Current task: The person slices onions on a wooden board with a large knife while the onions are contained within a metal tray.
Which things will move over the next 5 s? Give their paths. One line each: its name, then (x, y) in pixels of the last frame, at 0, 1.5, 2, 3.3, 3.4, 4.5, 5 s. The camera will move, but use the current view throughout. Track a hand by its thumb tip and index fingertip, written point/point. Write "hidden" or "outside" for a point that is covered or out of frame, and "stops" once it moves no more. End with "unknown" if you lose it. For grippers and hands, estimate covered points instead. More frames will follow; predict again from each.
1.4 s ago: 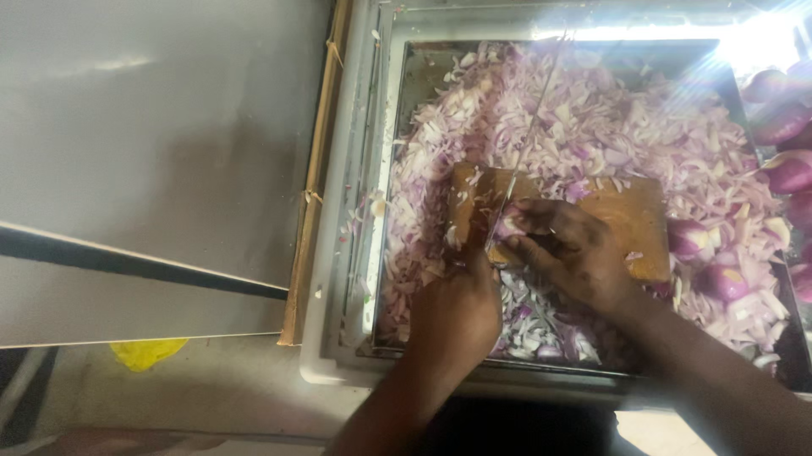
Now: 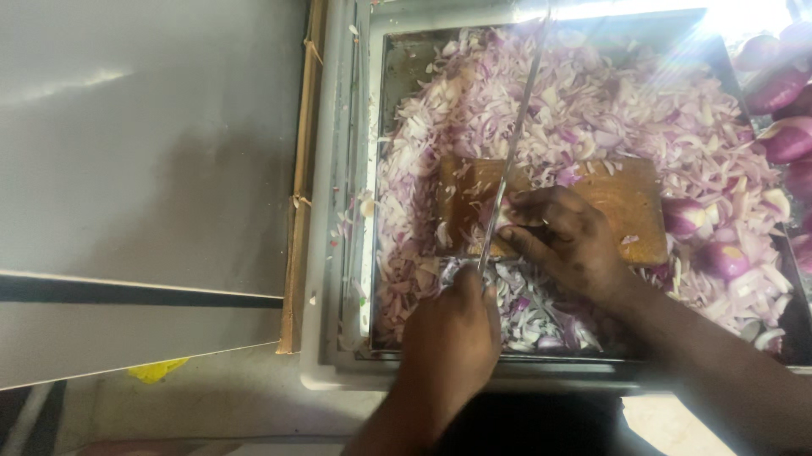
long knife with blue handle: (504, 184) (505, 180) (504, 187) (493, 200) (494, 195) (478, 184) (450, 223)
peeled red onion: (507, 220) (499, 210) (496, 208) (486, 205) (487, 200) (495, 213) (499, 215)
left hand: (493, 293)/(477, 289) (492, 272)/(481, 265) (491, 297)/(477, 299) (474, 304)/(464, 297) (476, 288)/(466, 276) (472, 314)/(457, 299) (449, 357)/(430, 335)
right hand: (511, 237)/(513, 217) (507, 233)/(515, 214) (509, 232)/(516, 214) (503, 229)/(511, 211) (505, 227)/(511, 209) (508, 233)/(501, 195) (517, 248)/(505, 196)

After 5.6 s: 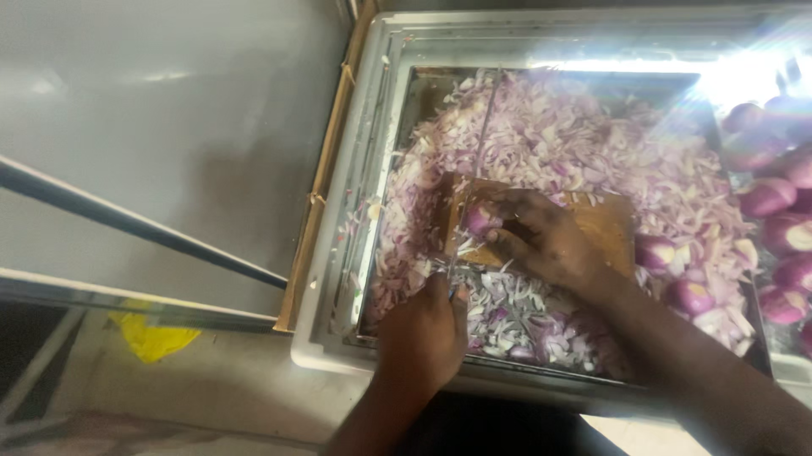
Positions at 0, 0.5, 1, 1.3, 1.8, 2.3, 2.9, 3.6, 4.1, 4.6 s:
long knife with blue handle: (464, 218) (469, 200) (472, 192) (470, 184) (475, 190) (472, 207) (470, 187) (483, 203) (487, 203) (494, 212)
peeled red onion: (482, 219) (479, 216) (482, 214) (480, 221) (481, 221) (481, 223) (481, 215) (475, 212) (494, 217) (511, 213)
left hand: (463, 296)/(445, 295) (460, 303)/(444, 291) (469, 289)/(455, 280) (469, 282)/(450, 277) (475, 288)/(459, 285) (467, 303)/(452, 309) (471, 289)/(453, 293) (474, 286)/(449, 265) (475, 283)/(462, 272) (477, 299)/(469, 288)
right hand: (488, 240)/(489, 209) (488, 231)/(492, 211) (480, 227)/(485, 222) (481, 233)/(486, 215) (486, 233)/(493, 221) (487, 235)/(493, 218) (485, 232)/(491, 217) (486, 233)/(492, 215) (487, 236)/(492, 197) (507, 228)/(508, 211)

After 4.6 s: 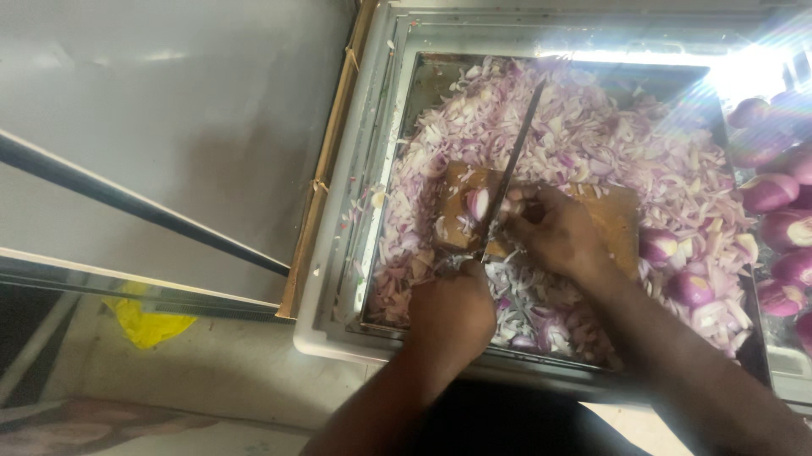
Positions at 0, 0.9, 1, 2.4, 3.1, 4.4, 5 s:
long knife with blue handle: (496, 205) (426, 190) (428, 192) (491, 196) (491, 192) (509, 198) (494, 196)
peeled red onion: (513, 206) (562, 196) (562, 196) (598, 212) (598, 212) (598, 212) (538, 204)
left hand: (476, 293)/(468, 282) (441, 287)/(433, 280) (443, 288)/(434, 279) (467, 281)/(450, 259) (467, 272)/(447, 245) (485, 273)/(468, 248) (466, 285)/(449, 266)
right hand: (508, 222)/(509, 204) (573, 236)/(560, 211) (572, 244)/(553, 206) (501, 220)/(499, 202) (500, 222)/(505, 207) (508, 221)/(522, 198) (564, 216)/(556, 196)

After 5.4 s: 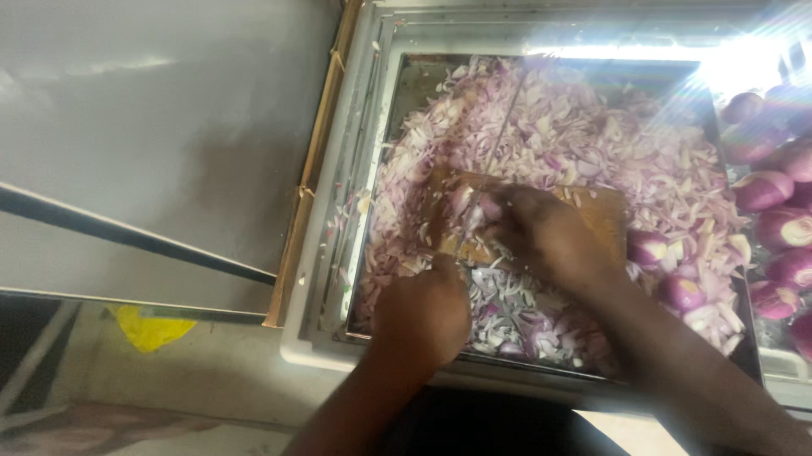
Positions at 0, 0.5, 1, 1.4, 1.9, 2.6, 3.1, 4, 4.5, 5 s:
long knife with blue handle: (475, 200) (471, 200) (470, 197) (473, 194) (472, 198) (480, 191) (479, 193) (486, 193) (499, 201) (511, 192)
left hand: (450, 292)/(435, 273) (455, 285)/(439, 262) (458, 279)/(442, 266) (453, 282)/(432, 248) (459, 274)/(437, 246) (457, 277)/(423, 232) (463, 272)/(436, 238) (466, 274)/(445, 245) (479, 282)/(465, 265) (485, 274)/(472, 263)
right hand: (497, 229)/(491, 194) (494, 222)/(497, 201) (483, 222)/(486, 206) (483, 221)/(488, 203) (488, 222)/(491, 211) (485, 218)/(488, 207) (497, 226)/(495, 209) (507, 224)/(501, 209) (508, 230)/(513, 211) (538, 203)/(561, 195)

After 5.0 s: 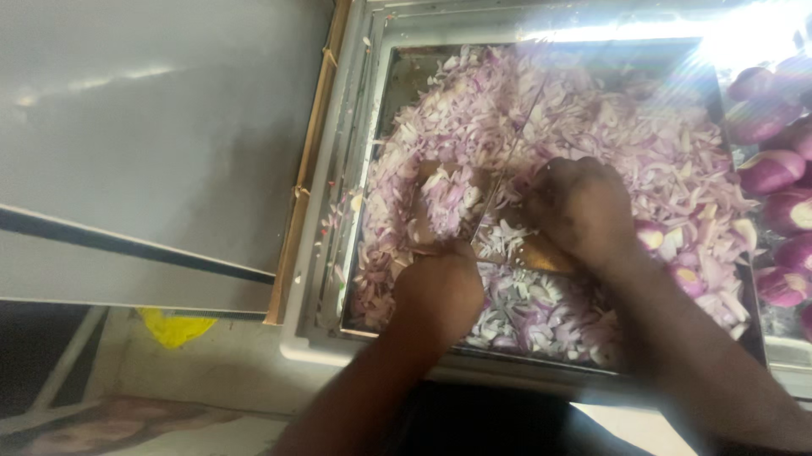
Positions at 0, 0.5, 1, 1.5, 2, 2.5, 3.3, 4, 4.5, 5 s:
long knife with blue handle: (495, 190) (445, 196) (462, 191) (469, 191) (430, 182) (466, 161) (386, 187) (392, 182) (405, 189) (431, 202)
peeled red onion: (686, 280) (686, 280) (686, 280) (686, 280) (686, 280) (686, 280) (686, 280) (712, 270) (545, 223) (463, 220)
small heap of onion slices: (449, 199) (456, 208) (448, 203) (450, 203) (457, 204) (493, 207) (478, 168) hidden hidden hidden
left hand: (468, 274)/(457, 262) (435, 272)/(421, 259) (444, 272)/(423, 241) (450, 272)/(426, 244) (424, 250)/(409, 238) (441, 267)/(426, 251) (421, 284)/(412, 290) (429, 303)/(410, 279) (428, 293)/(413, 270) (441, 304)/(428, 274)
right hand: (523, 201)/(546, 192) (500, 230)/(501, 201) (479, 218)/(472, 204) (484, 226)/(483, 211) (459, 260)/(464, 244) (564, 184)/(569, 169) (468, 221)/(474, 214) (704, 289)/(723, 255) (550, 238)/(549, 212) (473, 213)/(466, 191)

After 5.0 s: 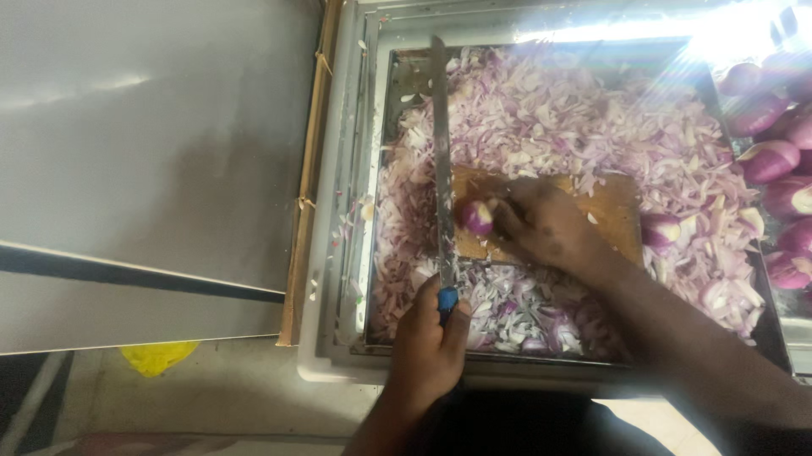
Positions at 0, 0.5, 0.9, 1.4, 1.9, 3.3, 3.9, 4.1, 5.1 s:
long knife with blue handle: (444, 200) (457, 197) (467, 189) (465, 189) (467, 181) (476, 180) (475, 182) (479, 184) (481, 178)
left hand: (464, 305)/(446, 274) (459, 289)/(440, 260) (462, 280)/(446, 268) (463, 280)/(447, 276) (467, 278)/(448, 271) stops
right hand: (489, 209)/(480, 187) (481, 226)/(488, 198) (490, 224)/(485, 193) (490, 228)/(491, 203) (490, 226)/(495, 205) (492, 226)/(492, 206) (489, 225)/(495, 203) stops

